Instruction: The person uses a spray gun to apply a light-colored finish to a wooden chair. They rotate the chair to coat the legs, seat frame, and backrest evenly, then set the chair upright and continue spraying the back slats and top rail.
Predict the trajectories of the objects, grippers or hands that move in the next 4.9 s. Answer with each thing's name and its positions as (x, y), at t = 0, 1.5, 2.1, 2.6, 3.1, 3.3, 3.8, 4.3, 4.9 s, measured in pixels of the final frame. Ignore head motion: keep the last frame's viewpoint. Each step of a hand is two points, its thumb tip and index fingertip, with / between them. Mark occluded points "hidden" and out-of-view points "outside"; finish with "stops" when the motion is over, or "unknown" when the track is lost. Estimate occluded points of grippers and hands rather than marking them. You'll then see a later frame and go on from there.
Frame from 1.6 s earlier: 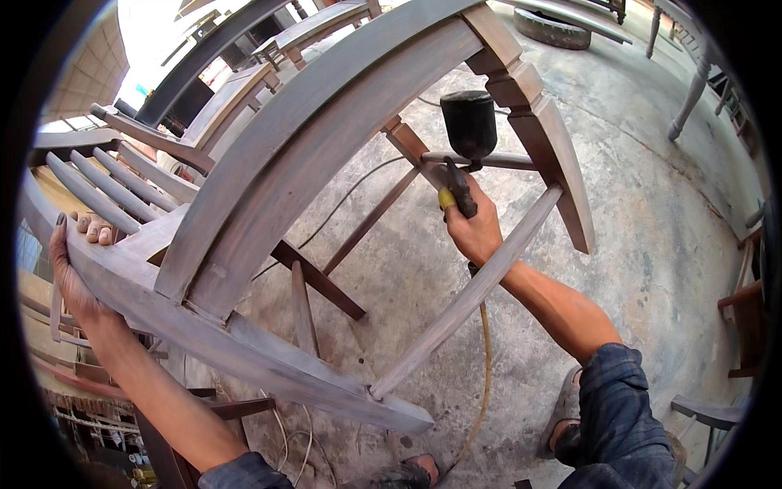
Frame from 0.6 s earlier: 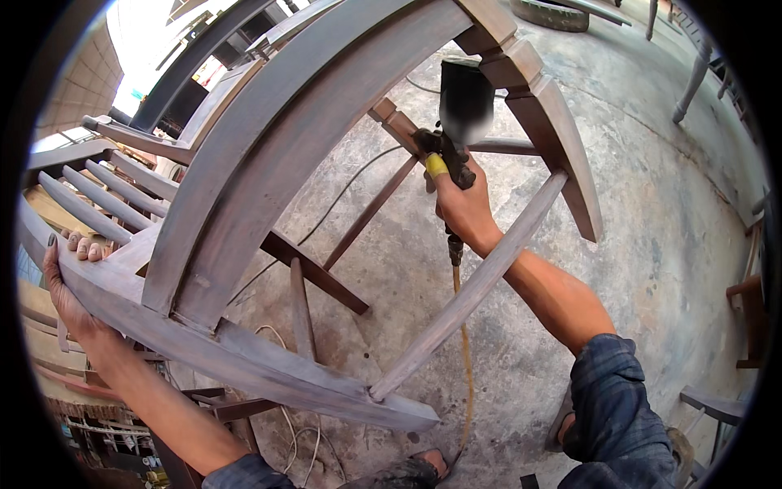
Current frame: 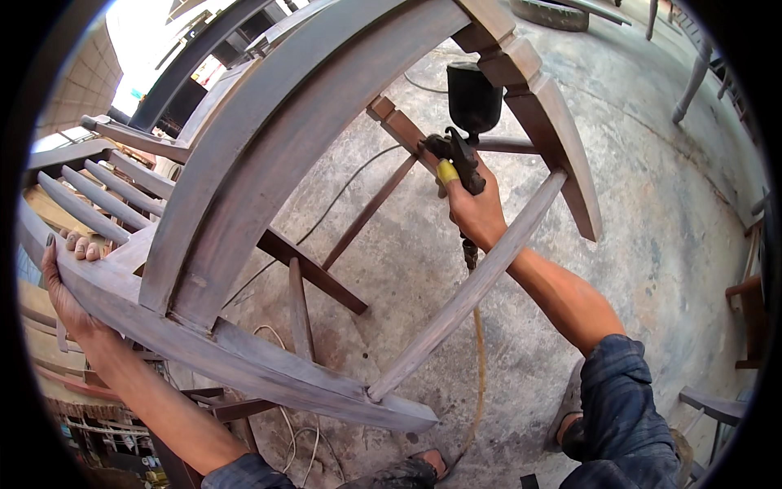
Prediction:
wooden slat-back chair: (263, 183) (259, 200) (260, 210) (257, 216) (263, 204) (268, 199) (260, 224) (272, 225) (303, 234)
spray gun with black cup: (466, 147) (713, 299) (648, 379) (553, 479) (686, 328) (706, 299) (611, 428) (634, 404) (756, 264)
left hand: (56, 246)/(66, 235) (92, 196)/(106, 197) (90, 201)/(103, 201) (86, 200)/(102, 200) (89, 203)/(106, 203) (90, 206)/(106, 205) (86, 206)/(100, 207) (86, 217)/(101, 218) (83, 242)/(97, 241)
right hand: (442, 173)/(440, 153) (683, 348)/(690, 300) (625, 426)/(633, 386) outside/(543, 485) (658, 381)/(663, 338) (677, 344)/(680, 302) (588, 474)/(597, 431) (607, 458)/(612, 414) (729, 316)/(719, 298)

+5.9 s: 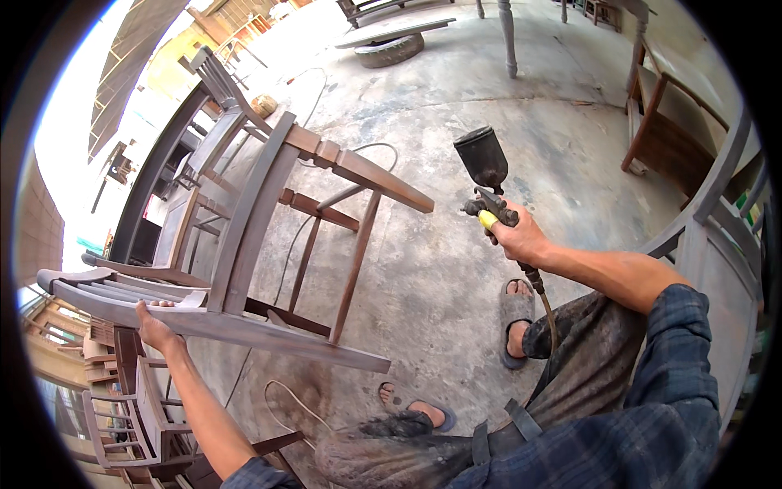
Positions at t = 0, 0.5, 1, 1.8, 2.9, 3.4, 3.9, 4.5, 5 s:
wooden slat-back chair: (244, 251) (250, 253) (246, 257) (247, 257) (247, 256) (246, 257) (250, 259) (244, 270) (249, 267)
spray gun with black cup: (492, 196) (435, 112) (455, 158) (464, 160) (437, 139) (408, 116) (402, 132) (357, 261) (384, 185)
right hand: (483, 221)/(480, 215) (422, 137)/(425, 152) (448, 186)/(440, 180) (456, 184)/(451, 185) (430, 162)/(425, 164) (400, 140)/(400, 149) (395, 170)/(389, 167) (376, 304)/(349, 279) (388, 225)/(371, 207)

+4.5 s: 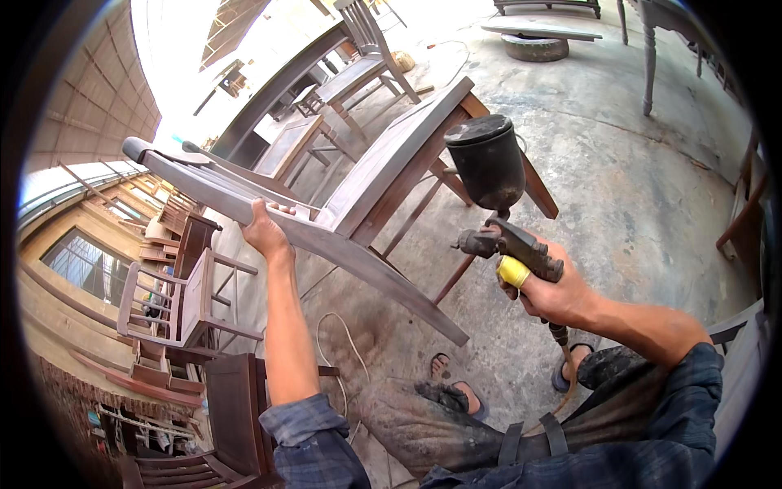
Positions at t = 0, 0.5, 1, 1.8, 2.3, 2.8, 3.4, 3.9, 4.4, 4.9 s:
wooden slat-back chair: (367, 202) (372, 201) (372, 200) (371, 200) (374, 197) (378, 197) (376, 198) (368, 199) (376, 199) (382, 195)
spray gun with black cup: (502, 230) (544, 174) (571, 140) (510, 233) (576, 133) (566, 122) (567, 119) (491, 233) (555, 155) (592, 125)
right hand: (506, 273)/(488, 243) (537, 210)/(525, 188) (557, 170)/(549, 152) (511, 279)/(499, 244) (563, 162)/(555, 152) (558, 146)/(552, 148) (560, 154)/(553, 150) (495, 283)/(479, 249) (547, 189)/(537, 182) (578, 145)/(574, 156)

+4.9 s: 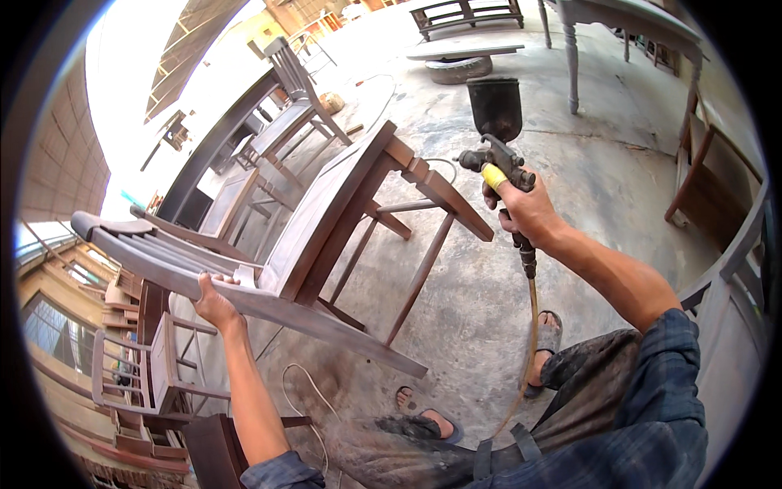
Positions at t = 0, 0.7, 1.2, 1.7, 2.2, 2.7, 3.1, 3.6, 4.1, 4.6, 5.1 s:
wooden slat-back chair: (312, 251) (306, 248) (305, 246) (308, 247) (307, 249) (301, 263) (296, 272) (295, 273) (300, 271) (295, 272) (289, 276)
spray gun with black cup: (500, 149) (497, 159) (495, 160) (502, 160) (500, 171) (511, 235) (482, 288) (452, 342) (482, 368) (459, 355) (390, 292)
left hand: (202, 273)/(203, 275) (194, 274)/(206, 279) (197, 275)/(197, 273) (196, 275)/(201, 275) (195, 273)/(204, 276) (197, 268)/(203, 270) (207, 260)/(208, 262) (161, 238)/(168, 242) (158, 232)/(165, 235) (160, 231)/(169, 235) (162, 232)/(173, 236)
right hand: (487, 173)/(485, 184) (485, 183)/(481, 183) (482, 181)/(477, 181) (488, 184)/(482, 181) (488, 197)/(483, 197) (504, 260)/(496, 244) (485, 326)/(469, 294) (469, 377)/(440, 350) (496, 397)/(473, 376) (479, 385)/(452, 364) (403, 346)/(387, 311)

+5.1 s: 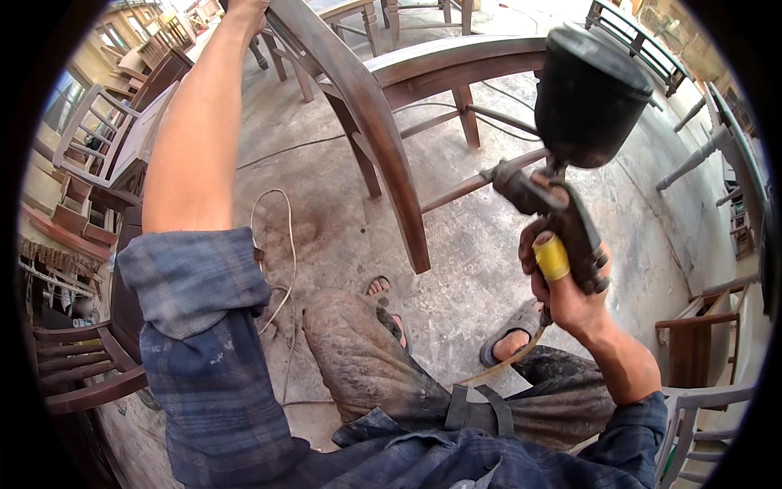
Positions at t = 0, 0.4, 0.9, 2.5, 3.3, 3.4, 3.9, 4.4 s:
wooden slat-back chair: (397, 88) (405, 88) (396, 89) (407, 90) (522, 155) (511, 145) (475, 147) (475, 147)
spray gun with black cup: (562, 183) (549, 245) (565, 164) (504, 313) (530, 295) (519, 296) (527, 283) (611, 256)
left hand: outside outside outside outside (392, 79)/(368, 61) (400, 76)/(374, 54) (349, 275)/(334, 249) (356, 282)/(338, 269)
right hand: (534, 244)/(531, 197) (535, 292)/(532, 251) (545, 226)/(536, 185) (503, 344)/(498, 313) (513, 338)/(519, 299) (503, 332)/(512, 294) (501, 326)/(514, 283) (543, 330)/(571, 248)

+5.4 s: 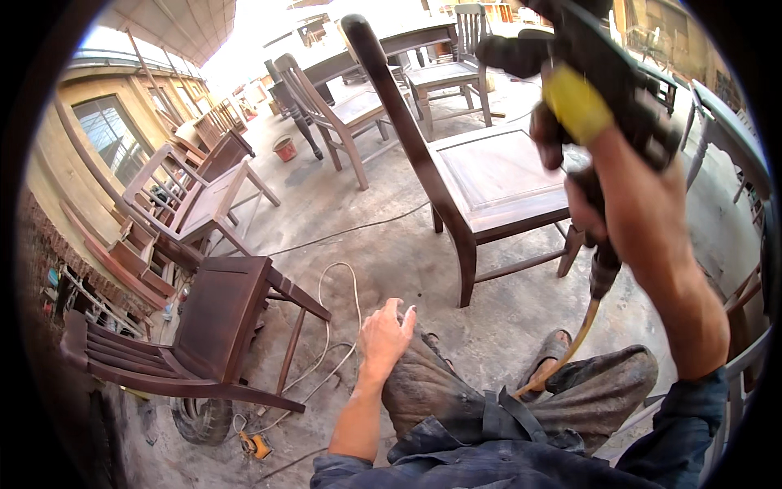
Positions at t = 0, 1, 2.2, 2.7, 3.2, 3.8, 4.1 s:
spray gun with black cup: (586, 67) (638, 118) (573, 100) (511, 65) (516, 130) (519, 144) (527, 60)
left hand: (410, 311)/(397, 304) (398, 319)/(384, 310) (409, 331)/(403, 318) (400, 338)/(399, 326) stops
right hand: (556, 97)/(526, 85) (519, 224)/(498, 184) (551, 128)/(532, 105) (507, 95)/(495, 63) (513, 155)/(505, 133) (514, 172)/(505, 159) (514, 84)/(499, 84)

